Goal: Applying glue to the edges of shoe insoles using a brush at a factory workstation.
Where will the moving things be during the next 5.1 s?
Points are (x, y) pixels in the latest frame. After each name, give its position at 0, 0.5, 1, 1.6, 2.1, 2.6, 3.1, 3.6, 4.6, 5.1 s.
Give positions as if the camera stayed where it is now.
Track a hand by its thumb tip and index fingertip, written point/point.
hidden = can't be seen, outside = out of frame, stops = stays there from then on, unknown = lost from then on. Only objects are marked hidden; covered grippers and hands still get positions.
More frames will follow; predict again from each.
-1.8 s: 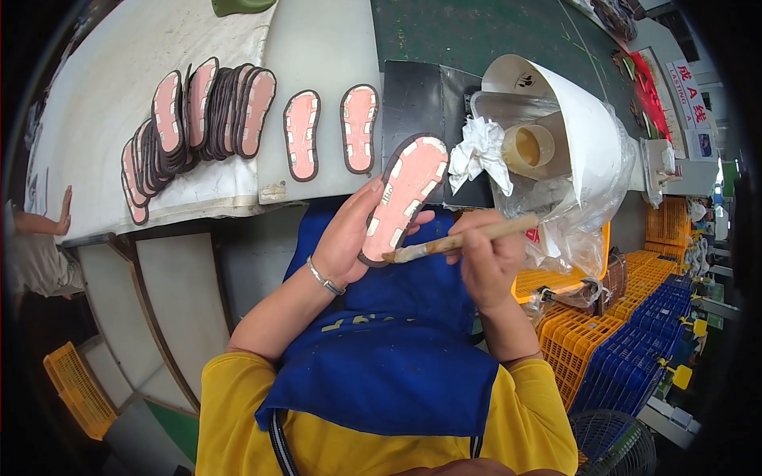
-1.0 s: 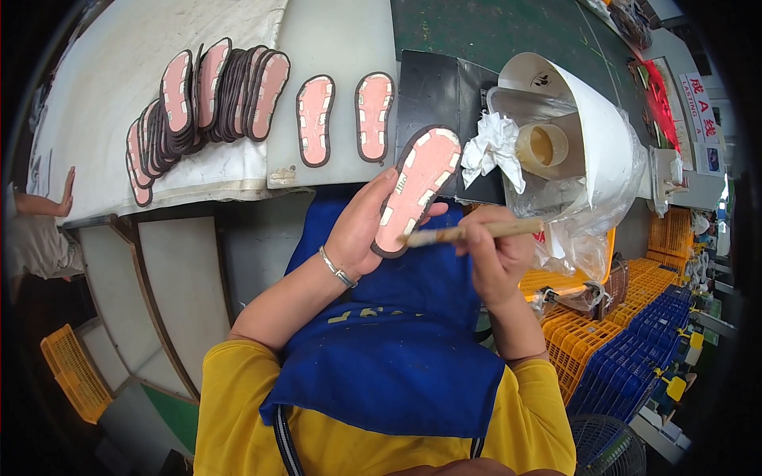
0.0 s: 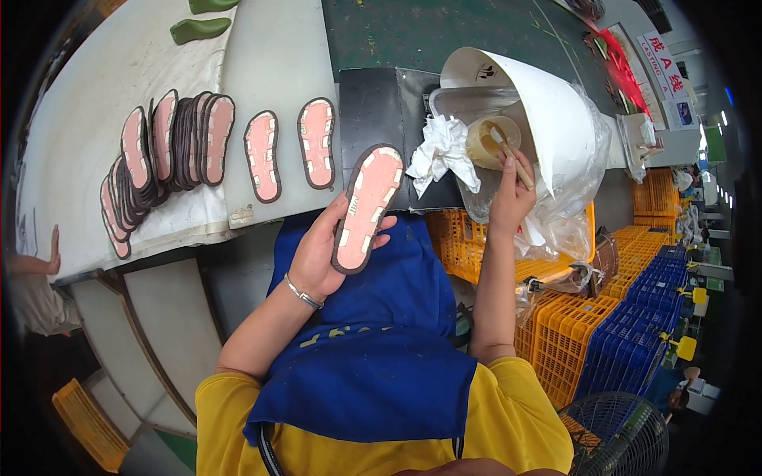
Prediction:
wooden-handled glue brush: (513, 161) (500, 178) (455, 178) (452, 196) (431, 220) (439, 199) (428, 207) (394, 263) (378, 289) (379, 277)
pink insole with dark edge: (367, 208) (366, 207) (368, 213) (366, 212) (366, 213) (363, 216) (360, 215) (352, 212) (346, 208) (346, 208)
right hand: (511, 160)/(511, 149) (516, 176)/(507, 171) (471, 179)/(459, 166) (464, 191)/(454, 184) (415, 221)/(428, 212) (430, 200)/(436, 195) (420, 206)/(418, 206) (382, 261)/(386, 247) (373, 287)/(367, 276) (371, 275)/(368, 264)

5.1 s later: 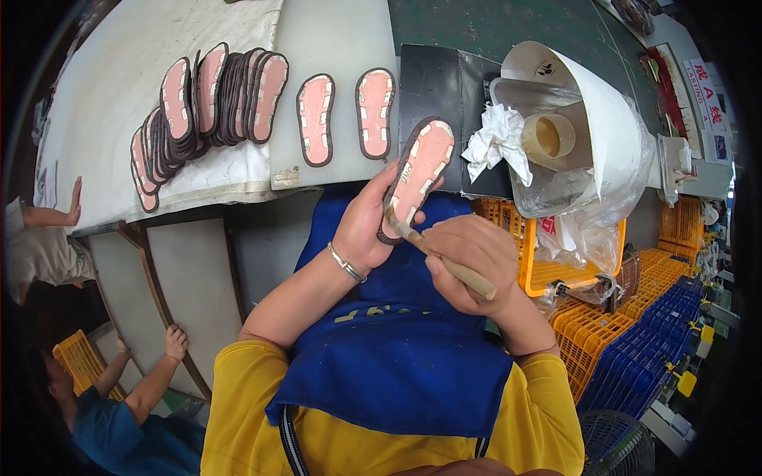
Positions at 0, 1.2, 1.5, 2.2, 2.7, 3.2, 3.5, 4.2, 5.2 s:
wooden-handled glue brush: (439, 255) (517, 191) (512, 169) (414, 210) (439, 133) (387, 100) (446, 146) (555, 154) (550, 173)
pink insole with dark edge: (417, 178) (387, 159) (282, 119) (343, 132) (400, 62) (344, 42) stops
pink insole with dark edge: (176, 99) (176, 99) (176, 99) (176, 99) (176, 99) (176, 99) (176, 99) (174, 94) (336, 101)
left hand: (393, 163)/(424, 155) (362, 160)/(380, 142) (255, 125)/(277, 89) (316, 135)/(354, 106) (330, 157)/(353, 145) (207, 162)/(216, 141) (184, 108)/(157, 110) (179, 100)/(156, 96) (298, 111)/(315, 90)
right hand: (430, 252)/(432, 240) (537, 182)/(522, 183) (531, 144)/(518, 163) (384, 195)/(379, 195) (413, 100)/(413, 106) (367, 73)/(361, 76) (492, 95)/(460, 111) (552, 154)/(559, 148) (575, 180)/(560, 174)

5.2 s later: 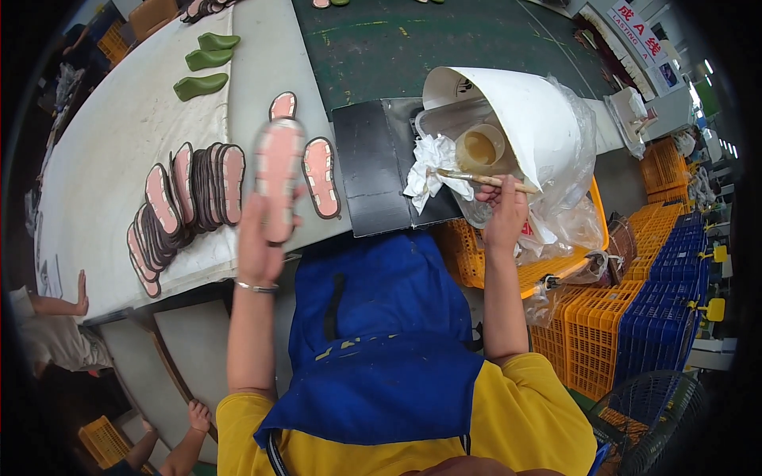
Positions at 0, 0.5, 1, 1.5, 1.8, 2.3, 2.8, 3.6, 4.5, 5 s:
wooden-handled glue brush: (485, 180) (459, 190) (465, 202) (470, 209) (471, 215) (463, 228) (455, 236) (449, 227) (409, 268) (405, 273)
pink insole with dark edge: (277, 181) (370, 220) (367, 222) (372, 222) (377, 220) (384, 223) (387, 226) (383, 227) stops
left hand: (252, 196)/(263, 174) (348, 224)/(369, 210) (342, 230)/(365, 213) (344, 233)/(366, 216) (351, 239)/(368, 216) (358, 246)/(375, 220) (363, 248)/(377, 219) (357, 241)/(377, 216) (355, 237)/(377, 219) (351, 227)/(380, 214)
right hand: (510, 176)/(495, 176) (491, 193)/(475, 180) (476, 201)/(469, 194) (475, 212)/(475, 202) (474, 218)/(475, 209) (470, 231)/(465, 217) (461, 239)/(459, 226) (459, 226)/(450, 219) (406, 282)/(404, 263) (408, 277)/(401, 265)

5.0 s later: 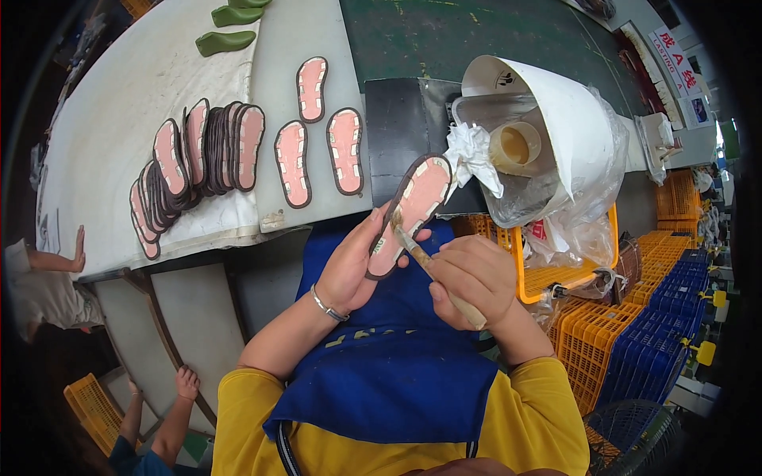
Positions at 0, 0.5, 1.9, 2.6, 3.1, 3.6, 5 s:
wooden-handled glue brush: (437, 271) (520, 194) (516, 169) (525, 170) (527, 171) (516, 186) (619, 179)
pink insole with dark edge: (408, 217) (405, 215) (400, 200) (394, 188) (401, 188) (401, 189) (399, 170)
left hand: (378, 211)/(410, 200) (376, 210)/(404, 196) (371, 198)/(397, 180) (362, 182)/(394, 172) (372, 181)/(404, 173) (370, 184)/(401, 172) (368, 169)/(397, 150)
right hand: (438, 276)/(434, 263) (517, 201)/(522, 192) (536, 181)/(522, 176) (522, 166)/(521, 162) (543, 178)/(529, 173) (522, 186)/(516, 186) (671, 223)/(647, 182)

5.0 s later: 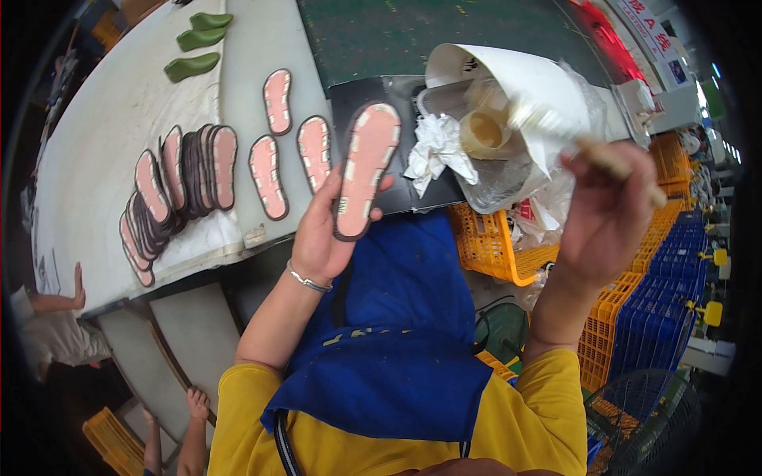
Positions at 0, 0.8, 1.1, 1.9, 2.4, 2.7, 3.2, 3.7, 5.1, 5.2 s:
wooden-handled glue brush: (586, 148) (448, 227) (442, 230) (438, 251) (428, 276) (436, 255) (421, 283) (460, 216) (464, 226) (454, 241)
pink insole with dark edge: (366, 170) (391, 188) (391, 188) (388, 189) (387, 189) (388, 194) (388, 196) (386, 196) (392, 198) (393, 198)
left hand: (334, 173)/(362, 150) (359, 190)/(389, 167) (359, 189)/(391, 167) (356, 184)/(387, 166) (350, 187)/(381, 171) (353, 191)/(383, 177) (351, 193)/(384, 181) (352, 194)/(382, 180) (359, 199)/(387, 183) (359, 199)/(386, 182)
right hand: (652, 187)/(618, 147) (454, 231)/(454, 219) (463, 218)/(450, 219) (448, 246)/(439, 247) (428, 282)/(429, 266) (432, 260)/(438, 246) (423, 300)/(423, 287) (498, 199)/(484, 198) (449, 235)/(468, 221) (440, 244)/(459, 231)

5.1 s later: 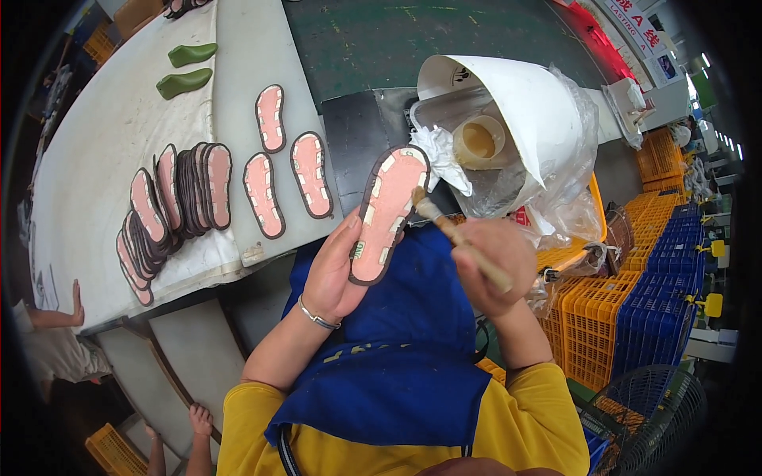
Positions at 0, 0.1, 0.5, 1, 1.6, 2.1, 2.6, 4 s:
wooden-handled glue brush: (461, 242) (451, 256) (475, 229) (499, 229) (505, 199) (474, 261) (491, 234) (500, 215)
pink insole with dark edge: (388, 214) (389, 214) (393, 217) (391, 219) (392, 223) (393, 227) (394, 232) (393, 235)
right hand: (446, 250)/(464, 236) (437, 260)/(455, 246) (465, 230)/(480, 219) (500, 232)/(506, 223) (505, 199)/(508, 200) (469, 266)/(471, 255) (497, 248)/(498, 236) (512, 228)/(509, 219)

